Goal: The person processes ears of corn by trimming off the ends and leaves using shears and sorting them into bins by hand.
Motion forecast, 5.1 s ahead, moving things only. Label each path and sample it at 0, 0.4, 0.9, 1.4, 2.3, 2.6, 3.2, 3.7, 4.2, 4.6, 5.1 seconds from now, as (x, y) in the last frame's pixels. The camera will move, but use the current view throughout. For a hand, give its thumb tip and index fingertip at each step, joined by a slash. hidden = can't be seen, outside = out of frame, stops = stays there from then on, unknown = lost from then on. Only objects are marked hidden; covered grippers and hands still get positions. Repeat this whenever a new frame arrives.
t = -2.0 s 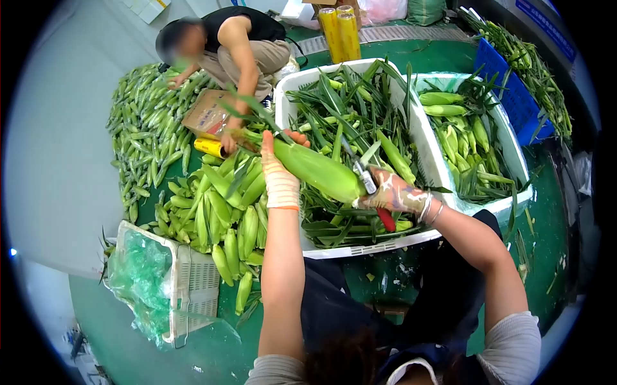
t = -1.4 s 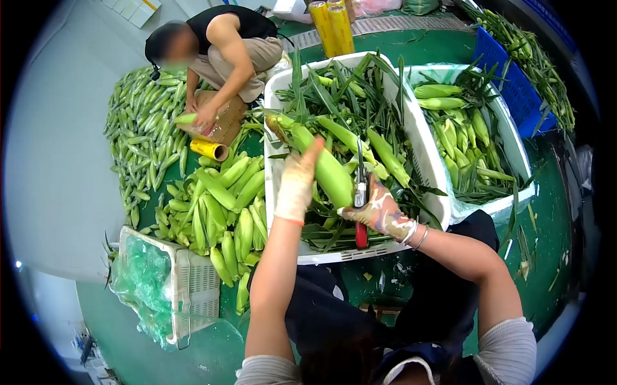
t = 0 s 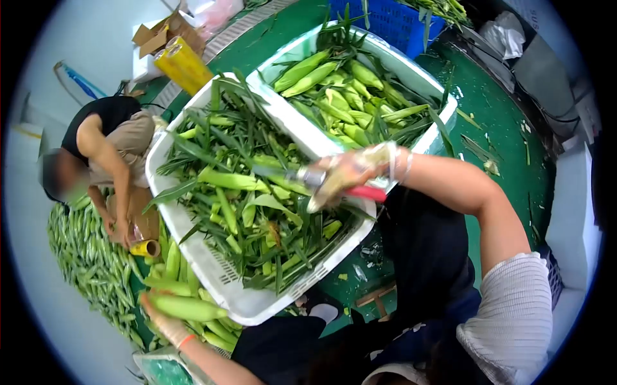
red-handled pruning shears: (316, 179) (358, 116) (347, 65) (282, 200) (265, 214) (237, 226) (252, 236) (283, 233) (280, 244) (269, 220) (308, 106)
green ear of corn: (185, 308) (169, 287) hidden hidden hidden hidden hidden hidden hidden hidden hidden
green ear of corn: hidden (360, 135) (345, 102) (204, 231) (193, 263) (207, 229) (208, 261) (251, 266) (243, 286) (235, 285) (218, 269)
left hand: (142, 297)/(156, 287) (127, 310)/(122, 312) (173, 243)/(171, 238) (148, 252)/(156, 249) (134, 264)/(146, 255) (156, 241)/(163, 252) (146, 240)/(162, 236) (259, 250)/(256, 238) (252, 258)/(253, 251) (237, 259)/(241, 262) (236, 246)/(243, 252)
right hand: (317, 199)/(321, 196) (357, 119)/(361, 117) (339, 84)/(343, 63) (263, 231)/(264, 205) (257, 249)/(257, 215) (242, 244)/(245, 219) (251, 262)/(242, 223) (282, 240)/(270, 235) (287, 268)/(273, 239) (274, 242)/(283, 231) (303, 123)/(314, 109)

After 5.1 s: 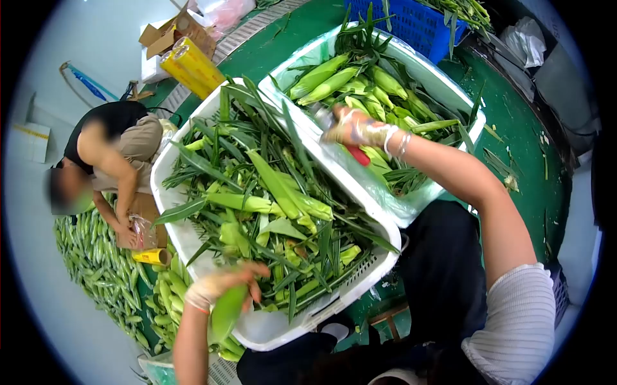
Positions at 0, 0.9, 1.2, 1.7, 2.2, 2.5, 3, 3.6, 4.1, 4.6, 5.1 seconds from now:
red-handled pruning shears: (330, 123) (346, 71) (303, 182) (317, 312) (275, 286) (252, 275) (274, 260) (234, 237) (260, 278) (276, 268) (285, 267)
green ear of corn: (328, 86) (318, 58) (263, 153) (186, 276) (190, 281) (211, 279) (227, 284) (236, 286) (215, 285) (220, 280) (220, 300)
left hand: (248, 283)/(256, 286) (116, 267)/(125, 268) (224, 290)/(271, 272) (154, 296)/(160, 282) (154, 293)/(165, 285) (162, 283)/(175, 269) (156, 290)/(175, 289) (179, 292)/(182, 279) (147, 289)/(167, 279) (230, 289)/(215, 275) (234, 311)/(226, 291)
right hand: (325, 145)/(337, 127) (332, 90)/(339, 61) (262, 234)/(228, 169) (309, 332)/(309, 290) (270, 303)/(278, 292) (254, 306)/(252, 283) (270, 288)/(272, 274) (227, 259)/(230, 245) (258, 305)/(253, 274) (284, 295)/(269, 251) (288, 296)/(298, 284)

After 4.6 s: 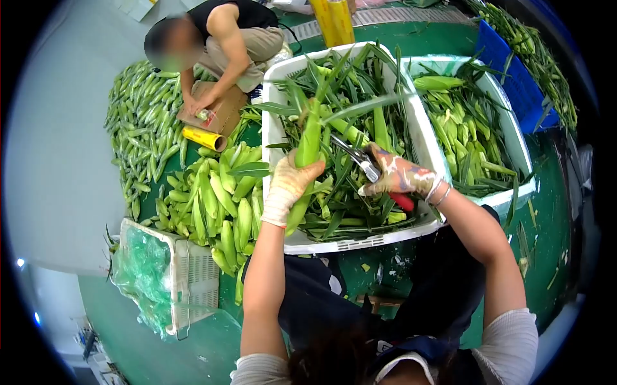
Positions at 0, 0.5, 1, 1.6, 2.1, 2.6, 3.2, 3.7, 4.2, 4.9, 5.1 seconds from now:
red-handled pruning shears: (370, 171) (382, 171) (425, 126) (458, 147) (491, 101) (396, 155) (351, 173) (353, 183) (369, 184) (363, 151) (368, 149)
green ear of corn: (306, 164) (295, 179) (222, 176) (239, 150) hidden hidden hidden hidden hidden hidden hidden
green ear of corn: hidden hidden hidden hidden (477, 116) (307, 141) (287, 151) (316, 154) (316, 202) (342, 173) (346, 186)
left hand: (325, 167)/(311, 155) (316, 185)/(313, 171) (196, 158)/(205, 155) (224, 141)/(215, 138) (330, 164)/(332, 159) (248, 131)/(260, 128) (234, 149)/(250, 152) (327, 147)/(311, 140) (328, 189)/(328, 176) (348, 182)/(339, 153) (347, 172)/(337, 158)
right hand: (365, 193)/(369, 158) (371, 192)/(379, 191) (416, 134)/(422, 137) (463, 157)/(468, 154) (483, 97)/(493, 93) (376, 157)/(383, 148) (338, 189)/(351, 180) (335, 205)/(340, 175) (362, 205)/(366, 193) (350, 170)/(352, 165) (355, 170)/(355, 162)

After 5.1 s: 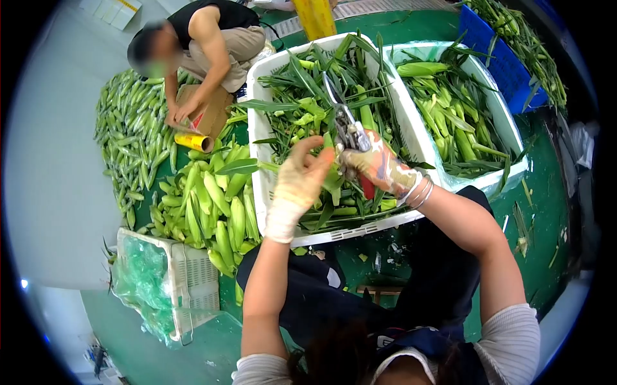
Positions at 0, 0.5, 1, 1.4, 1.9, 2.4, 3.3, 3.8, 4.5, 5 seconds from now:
red-handled pruning shears: (352, 135) (405, 130) (413, 128) (436, 152) (316, 180) (462, 141) (508, 112) (451, 125) (353, 186) (340, 167)
green ear of corn: (333, 173) (335, 159) (338, 163) (335, 187) (274, 209) hidden hidden hidden hidden hidden
green ear of corn: hidden hidden hidden hidden hidden hidden (472, 83) (412, 114) (266, 136) (279, 138)
loose corn husks: hidden hidden hidden hidden (372, 147) (370, 156) (401, 183) (398, 188) (401, 173) hidden
left hand: (333, 159)/(322, 146) (294, 151)/(303, 137) (289, 160)/(299, 142) (269, 196)/(274, 164) (294, 184)/(295, 170) (172, 179)/(165, 175) (393, 200)/(388, 189) (395, 199)/(393, 189) (206, 151)/(221, 143) (214, 151)/(226, 151)
right hand: (340, 156)/(341, 148) (377, 154)/(375, 137) (384, 156)/(384, 139) (405, 186)/(396, 163) (342, 197)/(345, 174) (467, 150)/(469, 148) (488, 120)/(497, 109) (445, 127)/(427, 128) (344, 202)/(365, 165) (322, 177)/(330, 167)

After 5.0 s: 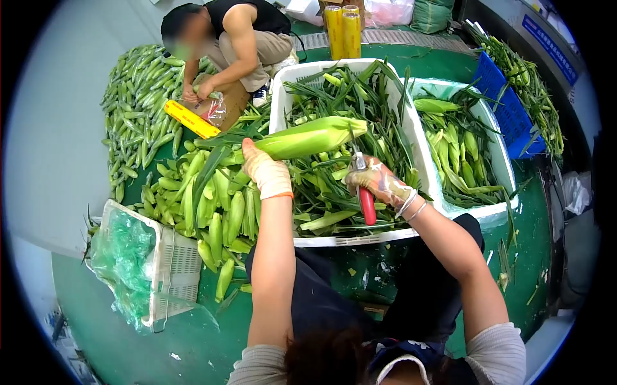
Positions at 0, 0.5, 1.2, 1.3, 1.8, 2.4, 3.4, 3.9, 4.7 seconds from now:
red-handled pruning shears: (362, 175) (373, 170) (368, 189) (366, 195) (388, 187) (379, 189) (472, 139) (476, 156) (362, 168)
green ear of corn: (307, 140) (313, 157) (335, 167) (336, 172) (337, 196) (341, 187) hidden hidden hidden
green ear of corn: hidden hidden hidden hidden hidden hidden (470, 169) (406, 129) (315, 146)
left hand: (243, 137)/(252, 141) (261, 122)/(270, 129) (340, 143)/(339, 145) (342, 152)/(339, 151) (360, 182)/(351, 166) (351, 181)/(352, 158) (264, 145)/(264, 147) (364, 115)/(374, 117) (275, 144)/(286, 143)
right hand: (344, 181)/(351, 174) (361, 184)/(371, 169) (350, 206)/(362, 180) (349, 212)/(363, 185) (382, 204)/(389, 182) (371, 205)/(375, 199) (472, 147)/(475, 147) (468, 170)/(450, 175) (359, 180)/(370, 157)

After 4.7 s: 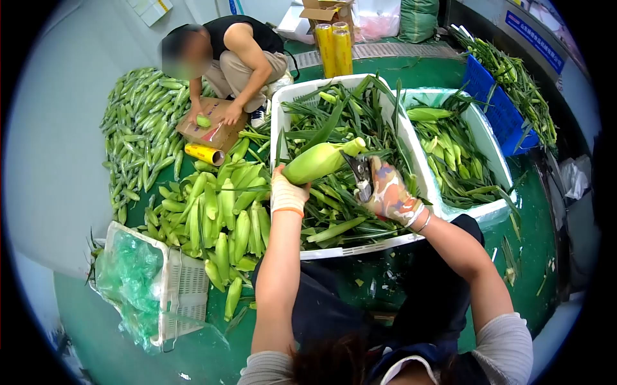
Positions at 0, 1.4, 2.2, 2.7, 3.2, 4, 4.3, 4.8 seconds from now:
red-handled pruning shears: (362, 179) (372, 189) (392, 188) (473, 149) (473, 157) (391, 178) (383, 149) (415, 158)
green ear of corn: (316, 162) (342, 178) (324, 198) (217, 173) hidden hidden hidden hidden
green ear of corn: hidden hidden hidden hidden (464, 171) (363, 186) (316, 185) (380, 140)
left hand: (278, 162)/(288, 160) (334, 142)/(323, 147) (343, 199)/(337, 175) (193, 175)/(196, 173) (236, 162)/(242, 166) (336, 146)/(354, 148) (299, 148)/(304, 148) (356, 121)/(364, 131)
right hand: (360, 190)/(369, 168) (357, 204)/(360, 184) (386, 209)/(391, 203) (468, 155)/(473, 155) (476, 162)/(480, 164) (380, 192)/(387, 156) (377, 161)/(387, 151) (406, 166)/(417, 158)

